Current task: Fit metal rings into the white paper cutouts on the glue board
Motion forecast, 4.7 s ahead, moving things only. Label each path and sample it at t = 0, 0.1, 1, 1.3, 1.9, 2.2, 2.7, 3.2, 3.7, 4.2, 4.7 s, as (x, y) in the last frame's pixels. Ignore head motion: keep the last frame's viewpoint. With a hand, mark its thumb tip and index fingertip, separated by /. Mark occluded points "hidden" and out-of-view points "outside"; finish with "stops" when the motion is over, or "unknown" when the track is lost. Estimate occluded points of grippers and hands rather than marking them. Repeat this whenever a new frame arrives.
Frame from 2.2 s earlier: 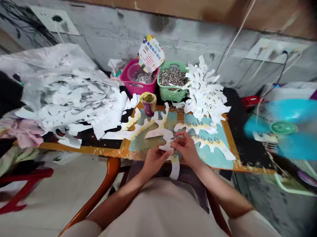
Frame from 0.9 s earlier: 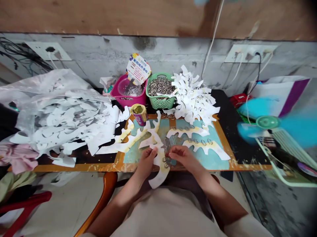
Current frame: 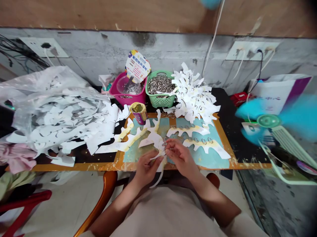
white paper cutout with metal rings: (160, 155) (161, 155) (163, 153) (164, 152) (163, 157) (158, 156) (140, 155) (136, 150) (137, 149) (137, 150) (132, 149)
left hand: (162, 158)/(158, 165) (163, 157)/(158, 165) (162, 149)/(158, 157) (164, 154)/(159, 156) (163, 155)/(154, 159) (155, 152)/(150, 153) (133, 150)/(132, 151) (131, 147)/(129, 146) (133, 145)/(130, 145) (133, 145)/(130, 145) (127, 148)/(125, 147)
right hand: (167, 151)/(167, 152) (165, 151)/(167, 152) (166, 151)/(168, 152) (168, 153)/(168, 152) (176, 159)/(166, 153) (174, 129)/(170, 128) (146, 106)/(142, 106) (129, 102)/(135, 107) (128, 103)/(137, 111) (130, 100)/(137, 111) (152, 84)/(143, 92)

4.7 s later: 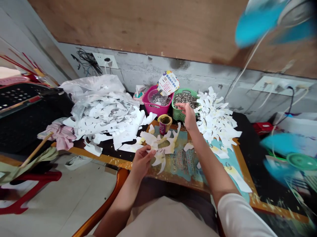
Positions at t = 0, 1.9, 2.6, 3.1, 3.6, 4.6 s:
white paper cutout with metal rings: (158, 153) hidden outside (131, 131) (147, 134) (151, 143)
wooden glue stick: (36, 151) (34, 154) (114, 142) (167, 144) (181, 144) (196, 116)
right hand: (188, 103)/(176, 106) (56, 160)/(59, 161) (144, 157)/(139, 147) (196, 158)/(185, 149) (210, 157)/(200, 150) (207, 141)/(206, 130)

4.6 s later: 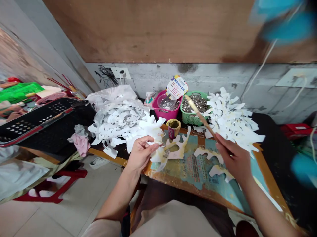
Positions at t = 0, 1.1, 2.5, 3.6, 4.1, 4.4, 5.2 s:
white paper cutout with metal rings: (158, 148) (172, 150) (178, 155) (182, 157) (183, 159) (186, 160) (187, 161)
wooden glue stick: (204, 120) (178, 124) stops
left hand: (159, 145)/(154, 143) (170, 151)/(163, 154) (177, 156)/(169, 155) (178, 156)/(178, 157) (184, 159)/(170, 148) (183, 160)/(171, 150) (186, 163)/(182, 164)
right hand: (218, 146)/(216, 134) (185, 150)/(179, 144) (186, 158)/(189, 146) (185, 161)/(179, 158) (185, 162)/(185, 165) (190, 158)/(192, 165) (189, 157)/(193, 166)

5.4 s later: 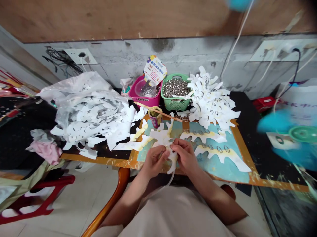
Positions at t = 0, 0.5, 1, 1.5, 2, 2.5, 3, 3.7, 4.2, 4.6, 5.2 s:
white paper cutout with metal rings: (171, 151) (168, 151) (169, 149) (172, 154) (168, 151) (170, 151) (170, 151) (179, 152) (178, 160) (182, 160) (185, 160)
left hand: (170, 151)/(161, 162) (165, 146)/(163, 155) (167, 157)/(165, 149) (174, 156)/(169, 160) (167, 149)/(165, 154) (168, 149)/(166, 155) (168, 148)/(166, 151) (179, 154)/(176, 155) (174, 169)/(165, 156) (187, 158)/(189, 149) (188, 160)/(188, 163)
right hand: (171, 145)/(176, 152) (173, 148)/(173, 154) (171, 143)/(174, 151) (171, 145)/(174, 149) (174, 151)/(174, 142) (177, 148)/(177, 147) (173, 147)/(175, 147) (185, 152)/(185, 155) (188, 156)/(187, 158) (191, 162)/(189, 163) (192, 159)/(189, 160)

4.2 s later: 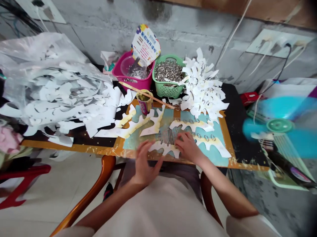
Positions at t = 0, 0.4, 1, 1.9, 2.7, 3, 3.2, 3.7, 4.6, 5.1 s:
white paper cutout with metal rings: (166, 147) (171, 148) (173, 148) (176, 150) stops
left hand: (162, 156)/(154, 144) (175, 146)/(178, 137) (176, 147)/(176, 150) (176, 148)/(178, 150) (175, 149)/(179, 149) (175, 145)/(177, 142) (178, 143)/(176, 145) (176, 151)/(180, 149) (175, 150)/(178, 151) (175, 146)/(177, 145)
right hand: (177, 144)/(176, 146) (179, 149)/(177, 150) (180, 147)/(177, 147) (182, 149)/(178, 149) (185, 151)/(180, 141) (184, 150)/(179, 141) (184, 150)/(180, 142) (185, 154)/(178, 149) stops

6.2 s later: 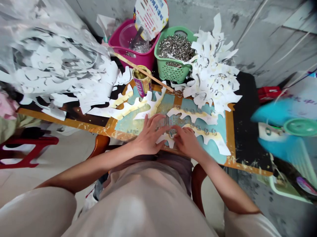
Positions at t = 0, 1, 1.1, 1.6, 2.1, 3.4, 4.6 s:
left hand: (163, 140)/(169, 131) (165, 136)/(173, 138) (167, 134)/(173, 137) (166, 139)/(169, 142) (163, 139)/(169, 139) (165, 135)/(166, 135) (165, 136)/(168, 138)
right hand: (177, 138)/(171, 129) (176, 137)/(171, 136) (175, 137)/(172, 138) (175, 137)/(169, 133) (186, 136)/(185, 127) (176, 146)/(168, 138) (175, 138)/(170, 133)

